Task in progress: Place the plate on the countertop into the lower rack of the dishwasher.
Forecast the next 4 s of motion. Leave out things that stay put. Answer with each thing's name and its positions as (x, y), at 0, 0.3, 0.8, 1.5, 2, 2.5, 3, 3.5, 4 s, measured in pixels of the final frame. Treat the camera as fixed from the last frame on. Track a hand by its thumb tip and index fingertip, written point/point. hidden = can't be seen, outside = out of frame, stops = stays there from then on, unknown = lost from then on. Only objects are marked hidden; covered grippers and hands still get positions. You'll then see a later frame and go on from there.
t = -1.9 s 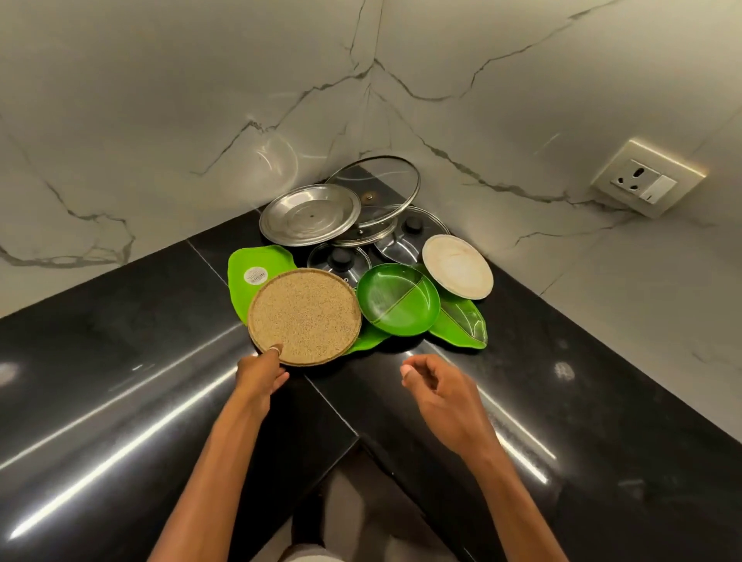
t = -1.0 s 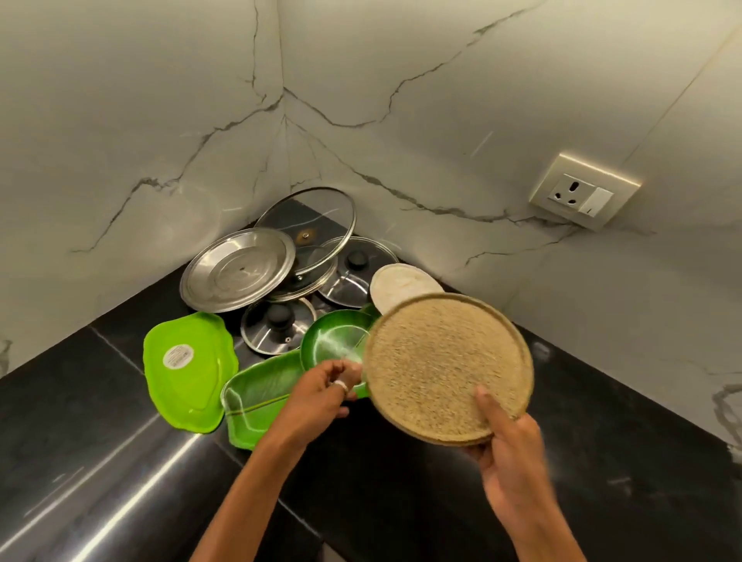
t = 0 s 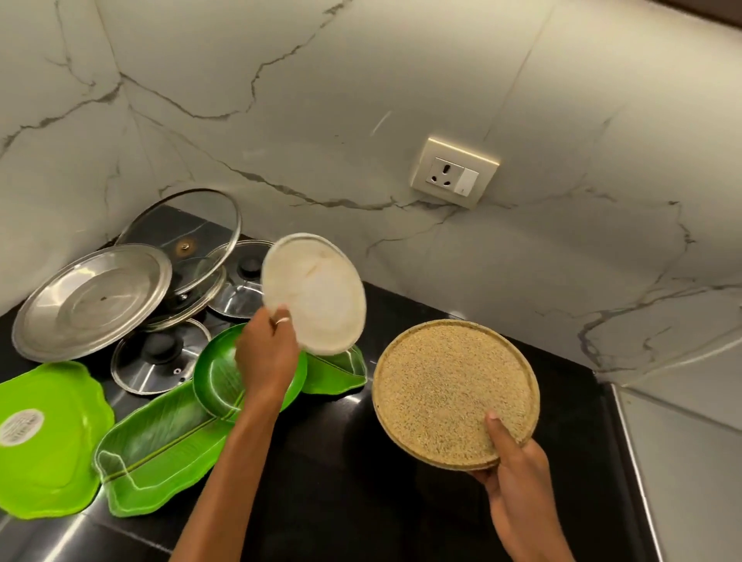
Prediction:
tan speckled plate: (456, 394) (431, 406) (454, 489) outside outside outside outside outside outside
small white plate: (314, 293) (292, 381) (310, 463) outside hidden outside outside outside outside
left hand: (282, 311)/(290, 320) (243, 392)/(254, 404) (257, 462)/(275, 462) outside outside outside outside outside outside
right hand: (489, 412)/(487, 396) (462, 424)/(457, 409) (488, 528)/(482, 507) outside unknown

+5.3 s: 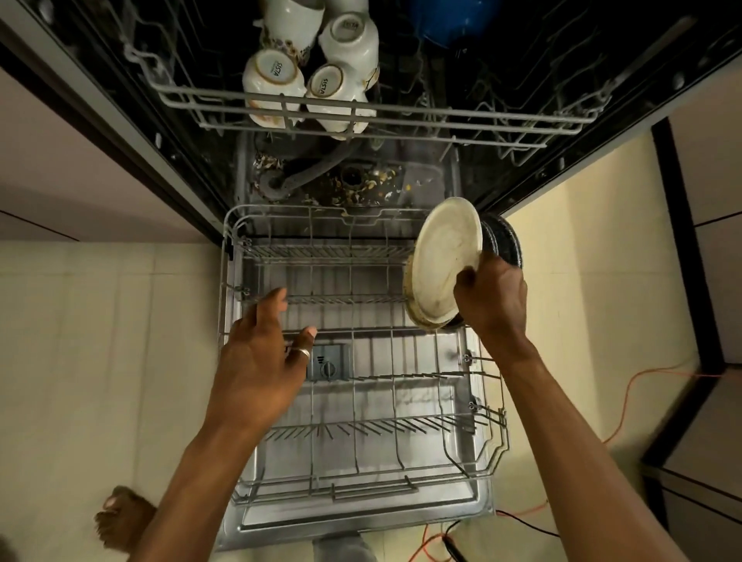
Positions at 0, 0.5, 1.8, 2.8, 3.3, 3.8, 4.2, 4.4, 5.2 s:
small white plate: (446, 260) (407, 269) stops
right hand: (474, 274)/(476, 275) (425, 275)/(428, 272) unknown

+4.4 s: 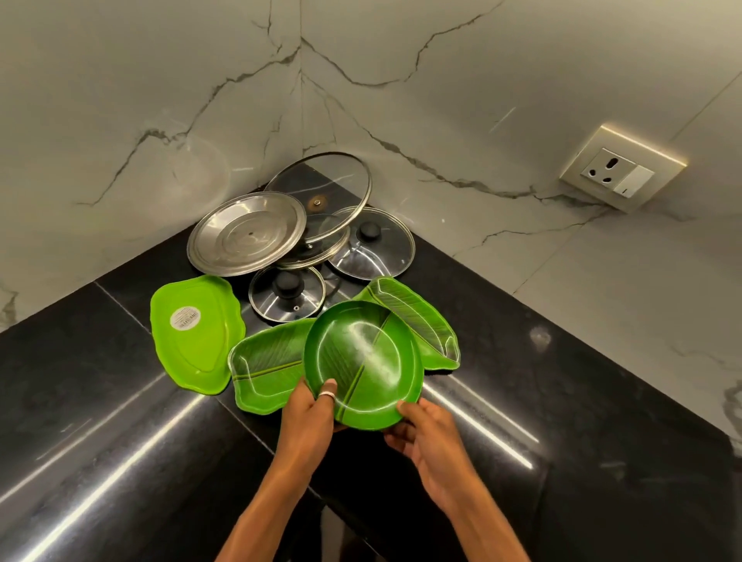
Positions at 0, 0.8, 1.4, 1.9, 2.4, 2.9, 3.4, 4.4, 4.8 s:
round green plate: (363, 364) (504, 366) (528, 379) (553, 497) outside outside outside outside outside
green leaf-shaped plate: (415, 319) (400, 320) (412, 383) (444, 494) outside outside outside outside outside
left hand: (330, 380)/(340, 369) (403, 345)/(402, 352) (397, 383)/(398, 394) (430, 498)/(428, 524) outside outside outside outside outside
right hand: (396, 404)/(384, 401) (538, 408)/(521, 398) (567, 423)/(547, 410) (601, 554)/(578, 534) outside outside outside outside outside

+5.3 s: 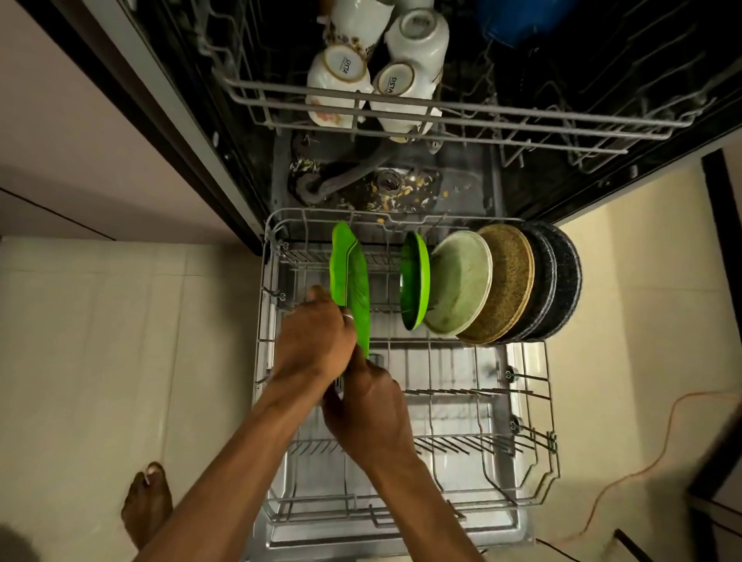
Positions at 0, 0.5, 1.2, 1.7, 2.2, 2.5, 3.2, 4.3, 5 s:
green leaf-shaped plate: (350, 295) (374, 281) (380, 293) (379, 277) (379, 285) (370, 278) (370, 278) hidden hidden
left hand: (340, 299)/(323, 300) (352, 291)/(334, 287) (342, 301)/(325, 298) (329, 312)/(312, 311) (328, 324)/(312, 325) (288, 335)/(278, 342) unknown
right hand: (327, 379)/(335, 351) (374, 334)/(371, 338) (379, 343)/(377, 343) (376, 324)/(383, 328) (370, 337)/(388, 342) (344, 333)/(339, 337) unknown

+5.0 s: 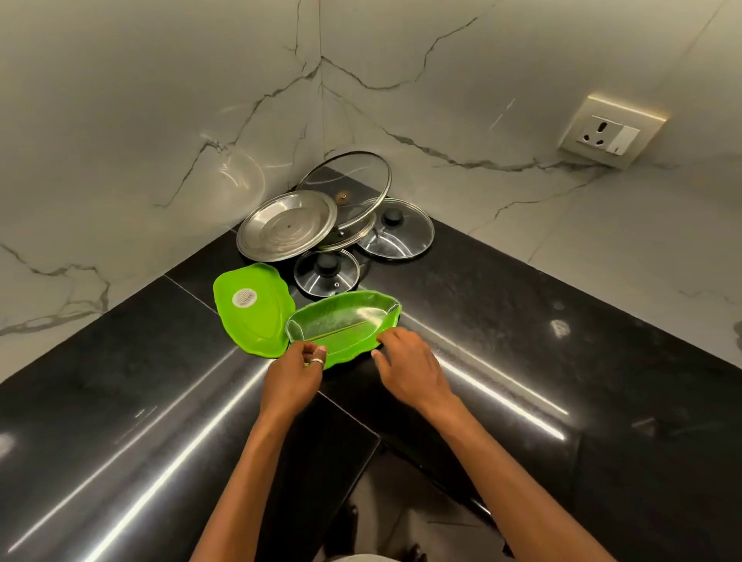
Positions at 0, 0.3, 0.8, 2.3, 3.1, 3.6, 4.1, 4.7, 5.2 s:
green leaf-shaped plate: (343, 326) (342, 327) (351, 334) (354, 305) (342, 297) (336, 331) (327, 332) (357, 328) (492, 346)
green leaf-shaped plate with sticker: (254, 308) (254, 308) (254, 308) (252, 311) (263, 335) (280, 363) (281, 364) (285, 344) (407, 357)
left hand: (324, 347)/(320, 353) (313, 354)/(301, 368) (308, 346)/(315, 353) (291, 315)/(225, 313) (308, 345)/(248, 320) (273, 352)/(242, 354) (266, 337)/(254, 364) (287, 320)/(271, 323) (421, 338)/(402, 340)
right hand: (376, 353)/(380, 345) (371, 360)/(364, 348) (383, 363)/(370, 331) (367, 341)/(361, 313) (351, 334)/(350, 310) (346, 323)/(340, 318) (337, 325)/(330, 323) (366, 319)/(363, 308) (493, 365)/(503, 357)

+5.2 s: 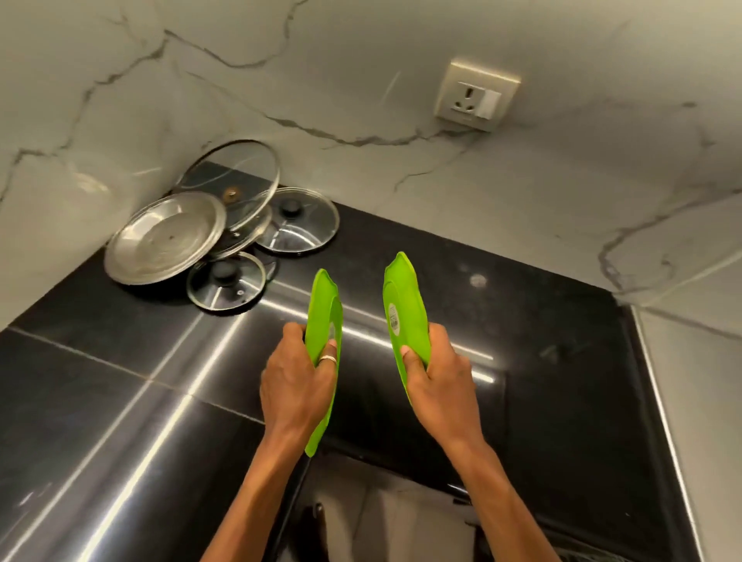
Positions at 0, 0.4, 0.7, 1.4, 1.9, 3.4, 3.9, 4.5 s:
green leaf-shaped plate: (406, 324) (589, 476) outside outside outside outside outside outside
green leaf-shaped plate with sticker: (323, 357) (497, 497) outside outside outside outside outside outside
left hand: (332, 335)/(312, 342) (505, 465)/(481, 467) outside outside outside outside outside outside
right hand: (406, 346)/(415, 336) (591, 501)/(600, 495) outside outside outside outside outside outside

